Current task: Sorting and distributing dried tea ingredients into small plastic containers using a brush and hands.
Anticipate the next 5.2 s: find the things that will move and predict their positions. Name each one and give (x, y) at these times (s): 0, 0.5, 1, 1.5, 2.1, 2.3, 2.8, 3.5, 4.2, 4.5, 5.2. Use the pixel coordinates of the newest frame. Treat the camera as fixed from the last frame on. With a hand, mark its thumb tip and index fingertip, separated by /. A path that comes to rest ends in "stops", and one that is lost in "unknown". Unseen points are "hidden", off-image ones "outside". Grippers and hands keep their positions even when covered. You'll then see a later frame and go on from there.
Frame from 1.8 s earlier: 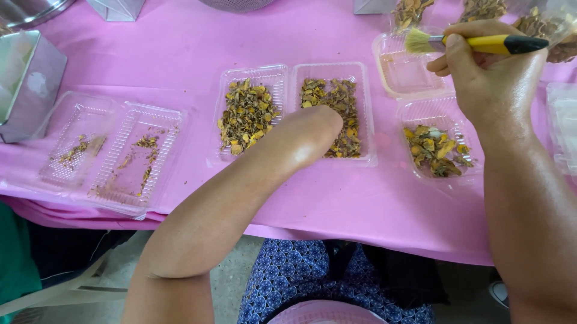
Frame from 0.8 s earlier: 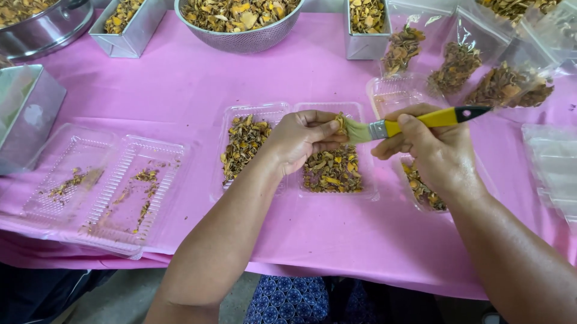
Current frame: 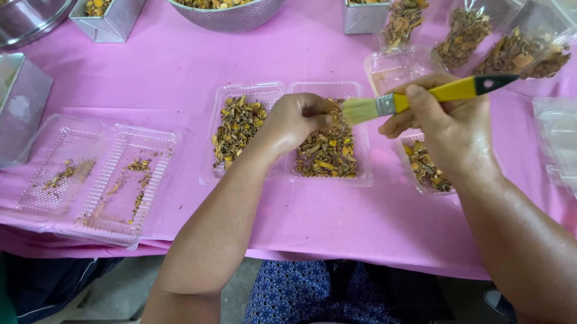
yellow-handled paintbrush: (428, 96) (425, 96) (409, 106) (420, 103) (427, 99) (498, 55) (500, 44) (481, 56) (475, 65) (466, 70) (468, 71)
dried turmeric slice: (333, 114) (331, 122) (334, 118) (333, 109) (331, 106) (348, 110) hidden hidden hidden hidden hidden
left hand: (335, 121)/(338, 110) (334, 129)/(331, 119) (335, 122)/(336, 92) (325, 115)/(327, 82) (326, 111)/(326, 79) (346, 117)/(351, 98) (421, 144)/(423, 149) (299, 140)/(334, 137) (310, 142)/(350, 141) (348, 171)/(364, 168) (320, 146)/(330, 144)
right hand: (408, 86)/(393, 93) (406, 87)/(389, 92) (392, 103)/(378, 107) (399, 98)/(387, 89) (405, 96)/(394, 98) (483, 45)/(472, 50) (492, 35)/(485, 37) (468, 46)/(458, 56) (456, 56)/(445, 58) (447, 58)/(436, 62) (449, 59)/(437, 62)

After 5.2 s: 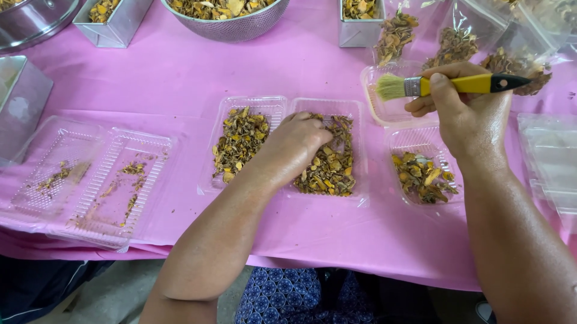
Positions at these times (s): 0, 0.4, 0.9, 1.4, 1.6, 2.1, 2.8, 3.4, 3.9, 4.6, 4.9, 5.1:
yellow-handled paintbrush: (453, 86) (453, 84) (440, 98) (421, 106) (438, 98) (403, 121) (388, 123) (411, 125) (444, 93) (463, 80) (444, 89) (440, 94)
dried turmeric slice: hidden hidden (330, 121) (335, 110) (339, 110) (330, 110) (352, 119) (338, 104) (338, 121) hidden hidden hidden
left hand: (312, 154)/(322, 152) (327, 167)/(322, 172) (332, 126)/(334, 126) (330, 113)/(333, 108) (332, 115)/(335, 109) (326, 109)/(328, 105) (352, 125)/(356, 116) (334, 116)/(337, 111) (336, 125)/(335, 126) (336, 164)/(332, 165) (333, 159)/(326, 163) (327, 145)/(333, 147)
right hand: (435, 74)/(423, 77) (437, 74)/(424, 77) (422, 90)/(408, 89) (407, 98)/(391, 93) (428, 92)/(418, 87) (385, 117)/(378, 106) (364, 127)/(361, 123) (390, 118)/(379, 107) (428, 85)/(418, 76) (453, 78)/(437, 70) (434, 84)/(421, 79) (428, 90)/(416, 84)

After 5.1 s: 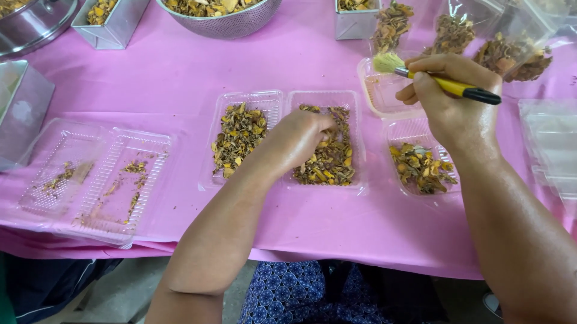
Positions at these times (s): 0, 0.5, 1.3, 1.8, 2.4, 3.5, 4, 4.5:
yellow-handled paintbrush: (435, 82) (411, 101) (415, 98) (406, 109) (409, 102) (369, 120) (408, 112) (450, 80)
dried turmeric slice: hidden (324, 114) (325, 106) (328, 108) (328, 106) (347, 112) (329, 99) (332, 100)
left hand: (324, 138)/(330, 140) (320, 119)/(324, 91) (324, 109)/(318, 66) (324, 110)/(316, 68) (322, 112)/(307, 54) (344, 119)/(352, 116) (326, 105)/(329, 101) (330, 107)/(331, 102)
right hand: (422, 79)/(409, 72) (390, 100)/(382, 94) (398, 89)/(383, 88) (386, 96)/(380, 102) (388, 93)/(381, 95) (366, 122)/(351, 115) (384, 101)/(376, 100) (427, 64)/(417, 59)

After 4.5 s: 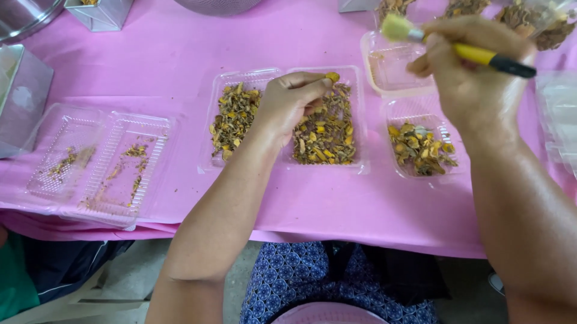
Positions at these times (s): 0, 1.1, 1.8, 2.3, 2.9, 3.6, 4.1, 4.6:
yellow-handled paintbrush: (458, 50) (460, 43) (455, 46) (454, 48) (422, 73) (378, 98) (402, 83) (403, 84)
dried turmeric slice: hidden hidden hidden hidden hidden (312, 100) (317, 87) (318, 85)
left hand: (330, 85)/(331, 79) (305, 105)/(311, 118) (286, 118)/(300, 128) (288, 131)/(298, 139) (290, 105)/(319, 80) (308, 103)/(305, 36) (314, 90)/(295, 34) (320, 89)/(303, 38)
right hand: (433, 32)/(423, 28) (445, 33)/(428, 40) (440, 37)/(426, 32) (440, 37)/(423, 33) (388, 65)/(378, 65) (358, 100)/(348, 96) (373, 77)/(363, 77) (373, 77)/(362, 72)

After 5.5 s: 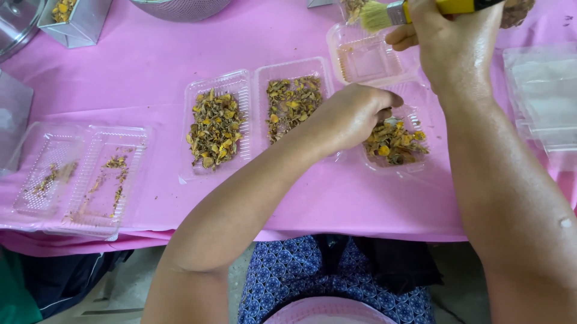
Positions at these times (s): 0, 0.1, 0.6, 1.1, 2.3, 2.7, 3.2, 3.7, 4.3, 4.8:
yellow-handled paintbrush: (438, 6) (434, 8) (428, 12) (423, 19) (381, 60) (360, 78) (366, 67) (356, 82) (355, 77) (375, 66)
thin dried twig: hidden hidden (346, 38) (294, 71) stops
left hand: (381, 113)/(400, 104) (375, 117)/(401, 110) (344, 27)/(339, 44) (299, 123)/(305, 106) (288, 107)/(299, 81) (282, 100)/(281, 67) (282, 96)/(281, 63) (285, 95)/(280, 66) (288, 99)/(284, 67) (284, 92)/(281, 65)
right hand: outside/(415, 3) outside/(412, 4) outside/(400, 4) (404, 5)/(396, 11) (350, 55)/(342, 57) (335, 74)/(329, 78) (340, 58)/(329, 61) (332, 77)/(326, 82) (330, 73)/(322, 77) (347, 61)/(337, 70)

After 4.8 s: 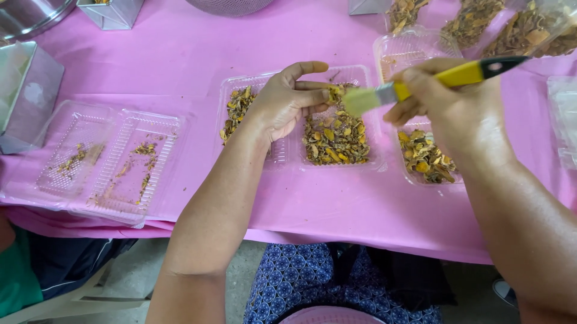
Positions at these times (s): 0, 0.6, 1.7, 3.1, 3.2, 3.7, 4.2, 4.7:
yellow-handled paintbrush: (435, 81) (429, 78) (510, 34) (500, 26) (501, 26) (502, 26) (456, 58) (409, 92)
dried turmeric slice: (335, 93) (340, 101) (424, 125) hidden hidden hidden hidden hidden
left hand: (328, 96)/(326, 69) (337, 106)/(339, 60) (420, 122)/(444, 100) (316, 150)/(326, 153) (318, 146)/(324, 152) (324, 145)/(328, 152) (339, 114)/(341, 104) (334, 108)/(338, 96)
right hand: (406, 73)/(392, 81) (405, 71)/(396, 79) (523, 19)/(500, 21) (484, 2)/(503, 15) (485, 1)/(510, 14) (487, 16)/(500, 24) (427, 50)/(417, 56) (388, 83)/(379, 92)

